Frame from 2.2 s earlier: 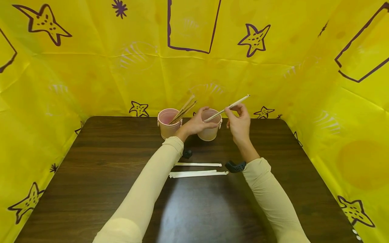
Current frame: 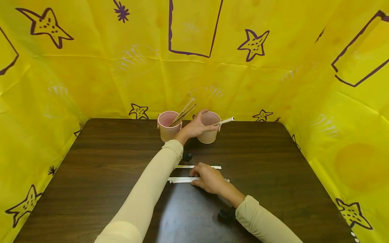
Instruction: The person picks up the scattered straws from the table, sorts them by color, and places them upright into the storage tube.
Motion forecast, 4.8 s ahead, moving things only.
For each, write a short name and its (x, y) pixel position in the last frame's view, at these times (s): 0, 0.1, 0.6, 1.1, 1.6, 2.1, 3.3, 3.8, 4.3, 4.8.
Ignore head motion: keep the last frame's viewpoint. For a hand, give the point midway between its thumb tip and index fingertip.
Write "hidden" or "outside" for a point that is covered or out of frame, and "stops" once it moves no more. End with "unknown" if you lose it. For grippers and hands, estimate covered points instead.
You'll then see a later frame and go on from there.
white paper-wrapped straw: (190, 178) (190, 179) (194, 176) (205, 172) (228, 145) (246, 121) (222, 121) (221, 124) stops
white paper-wrapped straw: (190, 182) (190, 182) (196, 179) (203, 180) stops
right hand: (188, 182) (189, 183) (192, 181) (207, 177) (222, 154) (232, 123) (218, 115) (224, 119) (216, 140) (195, 171)

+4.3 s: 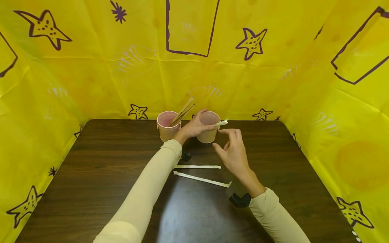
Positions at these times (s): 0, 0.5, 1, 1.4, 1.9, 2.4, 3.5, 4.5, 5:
white paper-wrapped straw: (202, 180) (202, 180) (201, 180) (203, 184) (211, 165) (237, 135) (221, 116) (221, 122) (221, 122)
right hand: (215, 139) (194, 171) (189, 182) (194, 187) (208, 169) (234, 133) (222, 112) (216, 133) (192, 163)

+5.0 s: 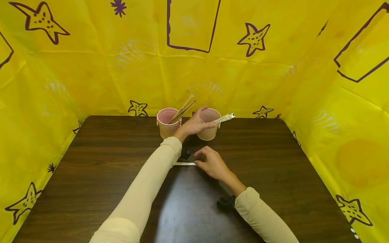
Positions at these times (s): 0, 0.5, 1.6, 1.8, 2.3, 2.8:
white paper-wrapped straw: (194, 164) (196, 170) (216, 149) (229, 132) (238, 117) (222, 114)
right hand: (193, 161) (188, 174) (212, 152) (224, 134) (234, 115) (222, 112)

